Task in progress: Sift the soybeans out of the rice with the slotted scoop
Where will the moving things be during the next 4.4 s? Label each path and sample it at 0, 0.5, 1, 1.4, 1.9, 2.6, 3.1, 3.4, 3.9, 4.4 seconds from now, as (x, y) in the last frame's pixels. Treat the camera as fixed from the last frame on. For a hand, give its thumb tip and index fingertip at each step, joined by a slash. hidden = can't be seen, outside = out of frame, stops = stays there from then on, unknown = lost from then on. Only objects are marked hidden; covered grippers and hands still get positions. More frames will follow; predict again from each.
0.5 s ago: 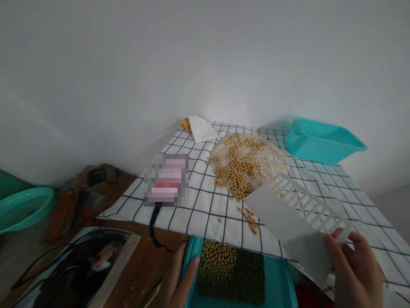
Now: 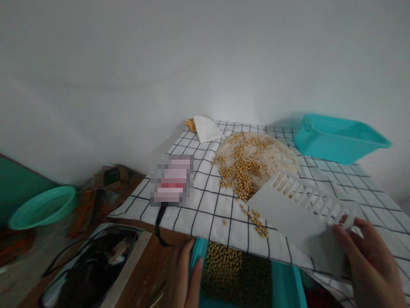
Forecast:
white slotted scoop: (301, 218) (308, 221) (304, 218) (305, 221) (301, 233) (296, 211) (271, 207) (276, 221) (305, 190) (291, 194)
right hand: (333, 224)/(337, 221) (340, 227)/(346, 226) (336, 224)/(339, 221) (334, 223)/(338, 221) (337, 232)/(340, 225) (325, 218)/(330, 216) (303, 210)/(303, 204) (310, 213)/(310, 207) (337, 204)/(336, 201) (320, 203)/(322, 203)

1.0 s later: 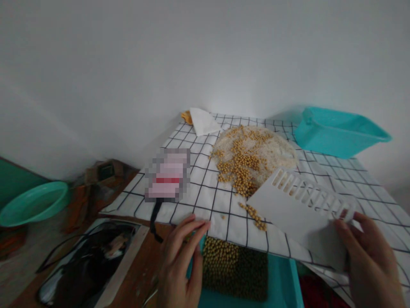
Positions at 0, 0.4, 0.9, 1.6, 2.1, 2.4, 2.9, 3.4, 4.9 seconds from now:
white slotted scoop: (302, 214) (303, 216) (299, 228) (295, 207) (270, 203) (274, 217) (305, 186) (290, 189) (280, 198)
right hand: (334, 220)/(336, 216) (333, 219)/(335, 217) (335, 228)/(337, 220) (324, 215)/(329, 211) (302, 206)/(302, 200) (309, 210)/(310, 203) (336, 201)/(335, 197) (320, 199)/(321, 199) (314, 206)/(316, 202)

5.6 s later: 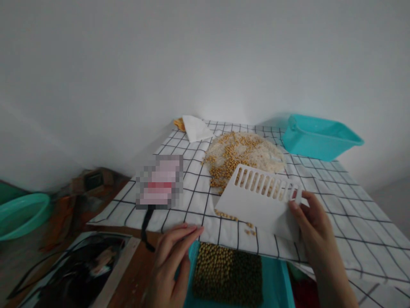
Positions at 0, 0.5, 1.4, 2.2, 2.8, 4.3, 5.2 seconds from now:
white slotted scoop: (261, 199) (263, 210) (265, 195) (267, 194) (266, 198) (267, 199) (263, 202)
right hand: (289, 203)/(291, 198) (294, 204)/(295, 197) (296, 199)/(298, 193) (297, 200)/(298, 194) (296, 201)/(298, 193) (297, 202)/(299, 197) (292, 204)/(293, 199)

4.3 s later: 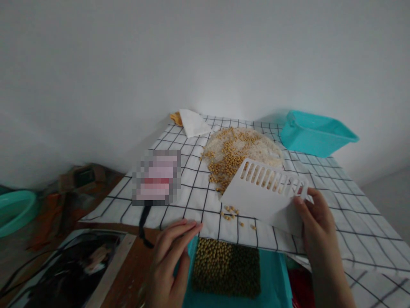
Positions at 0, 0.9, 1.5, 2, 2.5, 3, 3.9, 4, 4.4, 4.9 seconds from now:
white slotted scoop: (266, 194) (262, 196) (261, 197) (260, 199) (261, 200) (260, 200) (260, 206) (260, 205) (259, 206) (274, 189)
right hand: (296, 197)/(297, 192) (291, 198)/(292, 194) (291, 199)/(291, 193) (290, 199)/(290, 194) (289, 200)/(291, 194) (290, 201)/(292, 195) (291, 201)/(293, 195) (290, 201)/(293, 195) (290, 201)/(292, 195) (305, 196)/(304, 191)

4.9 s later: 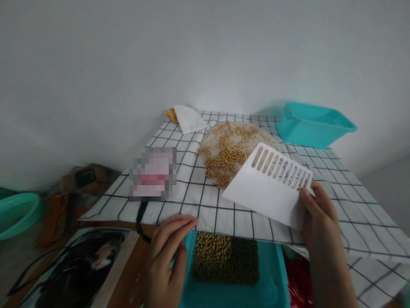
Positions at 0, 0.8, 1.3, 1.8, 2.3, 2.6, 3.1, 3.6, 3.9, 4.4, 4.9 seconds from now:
white slotted scoop: (270, 184) (266, 185) (262, 189) (260, 193) (263, 191) (261, 193) (258, 194) (268, 192) (259, 195) (265, 189) (259, 194)
right hand: (300, 189)/(300, 185) (292, 190)/(294, 186) (289, 192)/(290, 185) (287, 193)/(289, 188) (288, 193)/(290, 187) (287, 194)/(289, 187) (285, 195)/(287, 189) (296, 193)/(297, 189) (286, 195)/(287, 190) (290, 192)/(294, 189) (286, 196)/(289, 190)

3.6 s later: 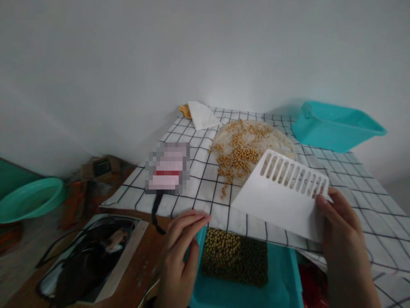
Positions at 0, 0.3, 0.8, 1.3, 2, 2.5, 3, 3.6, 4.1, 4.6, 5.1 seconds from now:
white slotted scoop: (283, 193) (273, 196) (279, 190) (273, 194) (276, 187) (272, 189) (273, 187) (266, 186) (263, 188) (261, 194) (263, 200)
right hand: (315, 197)/(315, 193) (303, 198)/(304, 192) (308, 195)/(311, 192) (304, 198)/(305, 193) (303, 196)/(305, 191) (298, 196)/(302, 192) (298, 197)/(303, 193) (292, 202)/(298, 190) (293, 202)/(294, 189) (293, 206)/(296, 191) (297, 205)/(297, 191)

